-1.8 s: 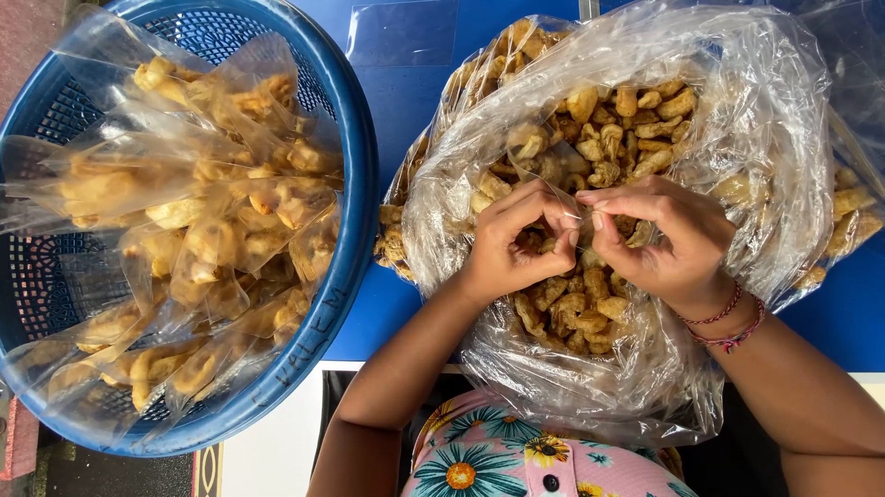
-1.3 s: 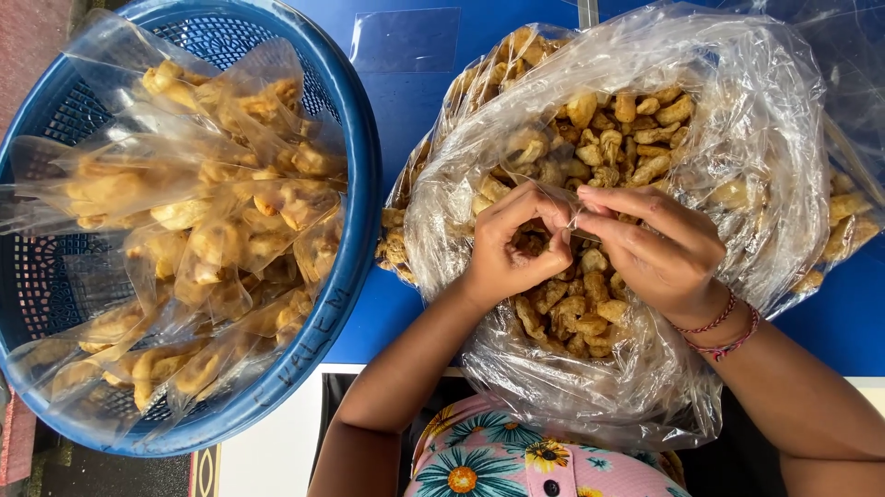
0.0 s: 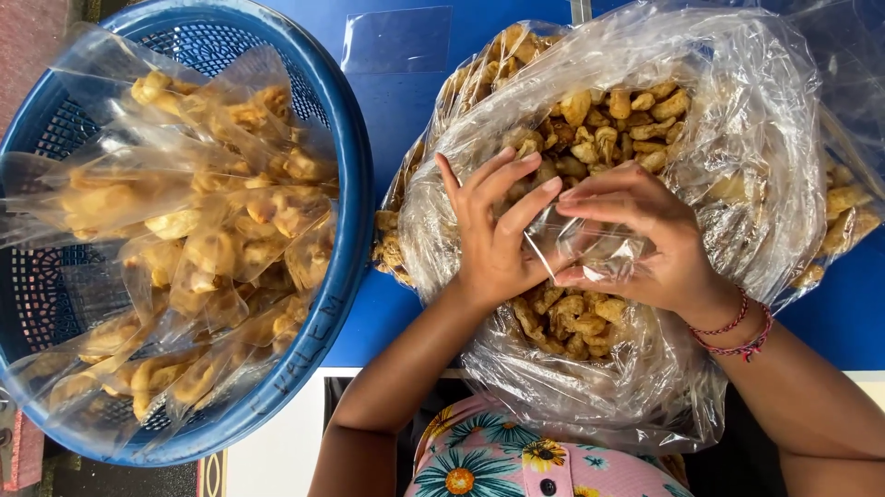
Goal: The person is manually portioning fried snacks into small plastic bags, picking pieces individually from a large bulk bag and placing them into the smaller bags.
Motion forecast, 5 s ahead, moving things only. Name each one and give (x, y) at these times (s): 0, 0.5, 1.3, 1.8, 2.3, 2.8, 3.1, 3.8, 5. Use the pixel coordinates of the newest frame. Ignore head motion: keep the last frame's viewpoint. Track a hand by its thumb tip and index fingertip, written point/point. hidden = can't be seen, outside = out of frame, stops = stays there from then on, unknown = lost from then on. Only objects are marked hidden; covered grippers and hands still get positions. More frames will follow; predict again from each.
small clear plastic bag: (588, 244) (523, 201) (542, 216) (580, 210) (567, 193) (545, 205) (552, 213) (567, 188) (569, 191)
large curved golden fried snack: hidden hidden (671, 238) (573, 204) (580, 181) (544, 217) (521, 218) (575, 202) (525, 176)
left hand: (587, 233)/(549, 185) (489, 201)/(476, 146) (529, 209)/(499, 154) (562, 230)/(537, 171) (501, 194)/(484, 122) (519, 193)/(507, 168) (518, 188)/(513, 167) (532, 206)/(525, 157) (552, 225)/(532, 158)
right hand: (562, 286)/(572, 210) (629, 189)/(631, 171) (704, 272)/(731, 216) (598, 231)/(610, 180) (619, 209)/(628, 157) (604, 217)/(602, 207) (617, 209)/(572, 210) (620, 197)/(597, 175) (605, 207)/(582, 197)

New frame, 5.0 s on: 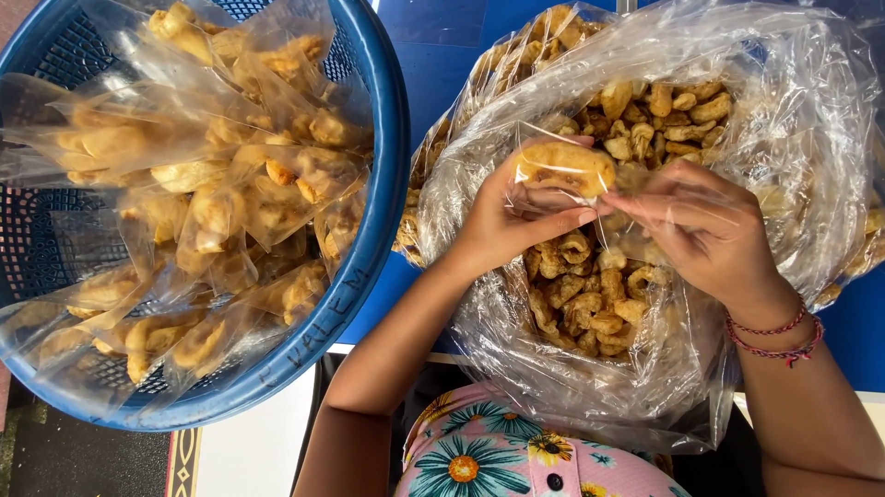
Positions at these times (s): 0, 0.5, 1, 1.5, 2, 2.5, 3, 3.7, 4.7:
small clear plastic bag: (608, 186) (552, 108) (593, 105) (628, 143) (632, 150) (611, 187) (611, 179) (609, 169) (603, 176)
large curved golden fried snack: (564, 166) (469, 123) (513, 138) (554, 167) (556, 171) (564, 170) (554, 161) (560, 167) (550, 159)
thin orange-brown fried snack: hidden hidden (612, 209) (845, 140) (637, 183) (600, 211) (606, 202) (608, 178) (564, 203)
left hand: (587, 220)/(576, 147) (494, 140)/(488, 95) (532, 159)/(506, 103) (568, 190)/(561, 137) (574, 199)/(570, 142) (570, 192)/(567, 148) (557, 179)/(555, 142) (559, 185)/(556, 146) (563, 181)/(562, 138)
right hand: (641, 207)/(622, 193) (698, 163)/(694, 168) (631, 229)/(621, 204) (817, 155)/(847, 133) (776, 184)/(711, 166) (618, 246)/(615, 208) (651, 215)/(661, 203) (646, 209)/(655, 157) (631, 228)/(606, 203)

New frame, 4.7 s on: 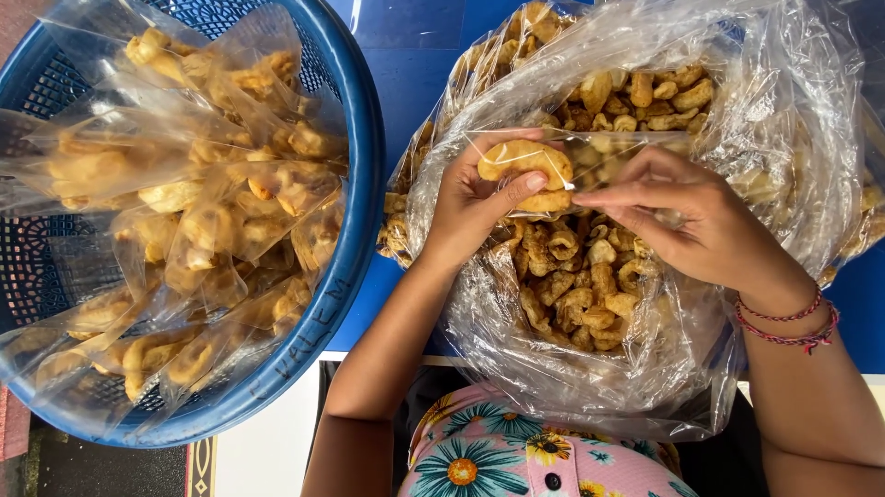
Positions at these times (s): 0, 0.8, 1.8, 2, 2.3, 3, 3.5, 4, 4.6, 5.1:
small clear plastic bag: (581, 173) (564, 139) (569, 141) (584, 148) (587, 158) (604, 184) (590, 191) (598, 202) (570, 137) (575, 141)
large curved golden fried snack: (526, 159) (487, 138) (499, 143) (513, 149) (520, 155) (547, 181) (535, 184) (542, 199) (490, 161) (495, 165)
thin orange-brown fried snack: (542, 202) (519, 175) (529, 182) (542, 187) (547, 192) (566, 216) (552, 222) (542, 209) (530, 194) (535, 195)
curled brown fried snack pieces: hidden hidden (715, 126) (730, 137) (729, 157) (669, 167) (611, 188) (600, 205) (545, 151) (544, 150)
left hand: (540, 180)/(537, 137) (493, 150)/(500, 112) (507, 160)/(506, 113) (526, 166)/(523, 124) (533, 173)/(529, 126) (557, 205)/(553, 155) (560, 203)/(561, 154) (574, 241)/(576, 170) (520, 189)/(509, 115) (527, 190)/(510, 129)
right hand: (614, 222)/(586, 199) (628, 233)/(609, 169) (733, 162)/(726, 97) (725, 150)/(736, 116) (695, 150)/(738, 138) (671, 171)/(755, 152) (643, 200)/(632, 169) (637, 220)/(631, 194) (614, 239)/(592, 216) (612, 230)/(595, 208)

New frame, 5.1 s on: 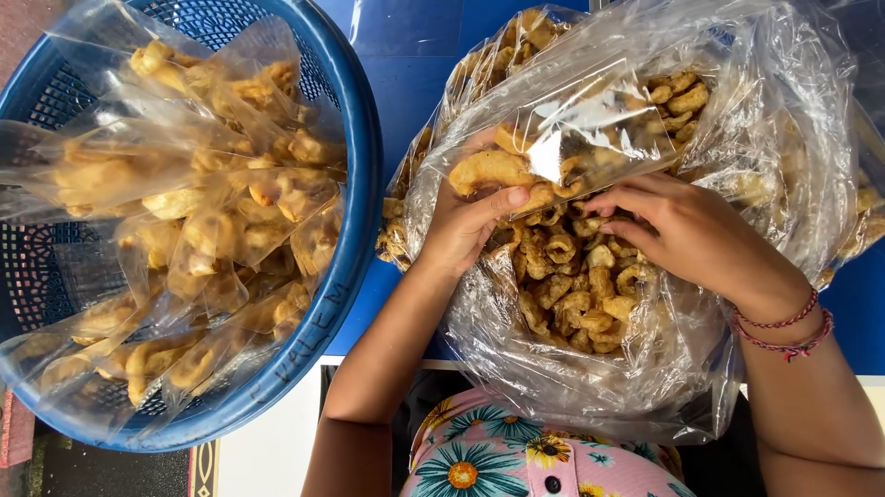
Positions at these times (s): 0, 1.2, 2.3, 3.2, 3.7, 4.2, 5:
small clear plastic bag: (570, 145) (589, 167) (588, 177) (609, 168) (397, 166) (99, 164) (76, 274)
large curved golden fried snack: (491, 170) (521, 190) (529, 190) (543, 182) hidden hidden hidden
curled brown fried snack pieces: (539, 155) (572, 180) hidden hidden hidden hidden hidden
long rough fried snack: hidden (648, 172) (598, 190) (621, 169) hidden hidden hidden
left hand: (523, 194)/(505, 134) (557, 220)/(542, 159) (560, 215)/(551, 158) (562, 211)/(563, 154) (554, 189)/(568, 148) (557, 198)/(572, 176) (566, 208)/(582, 180)
right hand: (608, 233)/(591, 211) (692, 162)/(701, 150) (627, 220)/(639, 193) (677, 155)/(682, 148) unknown

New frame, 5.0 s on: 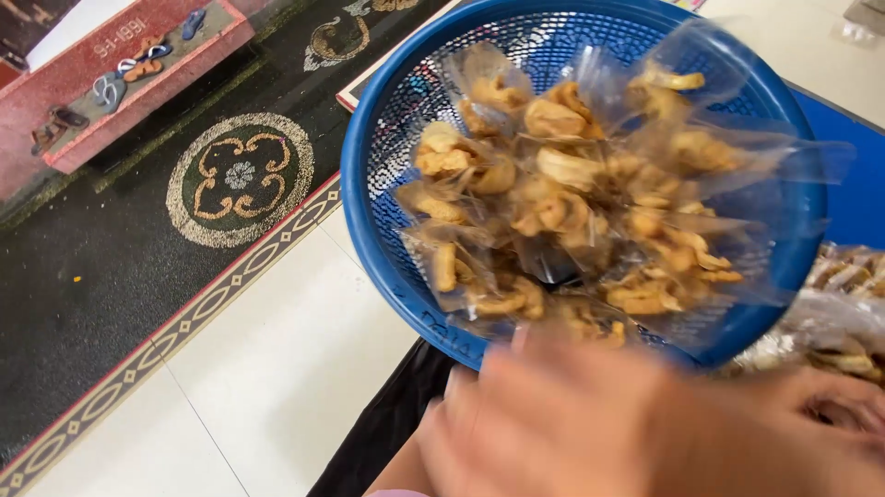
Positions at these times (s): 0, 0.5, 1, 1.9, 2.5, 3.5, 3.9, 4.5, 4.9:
left hand: (853, 438)/outside (874, 449)/outside outside (841, 379)/(855, 369) (837, 378)/(847, 370) outside outside outside outside

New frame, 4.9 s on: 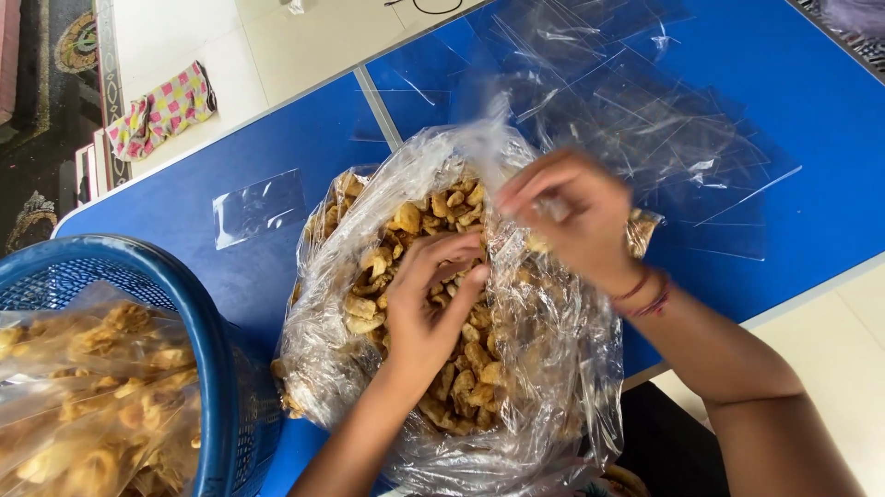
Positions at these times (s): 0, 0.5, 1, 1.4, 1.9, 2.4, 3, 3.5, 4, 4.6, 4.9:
small clear plastic bag: (495, 152) (345, 293) (402, 253) (424, 265) (428, 265) (412, 265) (408, 260) (414, 261) (418, 255) (409, 259) (412, 274)
left hand: (480, 269)/(476, 237) (406, 343)/(377, 319) (400, 323)/(381, 295) (414, 327)/(396, 301) (413, 328)/(397, 300) (398, 319)/(393, 303) (402, 323)/(396, 300) (401, 315)/(394, 291) (398, 316)/(394, 292) (396, 316)/(386, 293) (379, 320)/(371, 303)
right hand: (507, 199)/(518, 196) (398, 343)/(373, 329) (410, 331)/(396, 329) (411, 323)/(400, 320) (409, 320)/(401, 320) (409, 333)/(404, 319) (407, 342)/(404, 320) (399, 332)/(390, 323) (412, 317)/(399, 315) (409, 324)/(399, 304) (413, 328)/(411, 309)

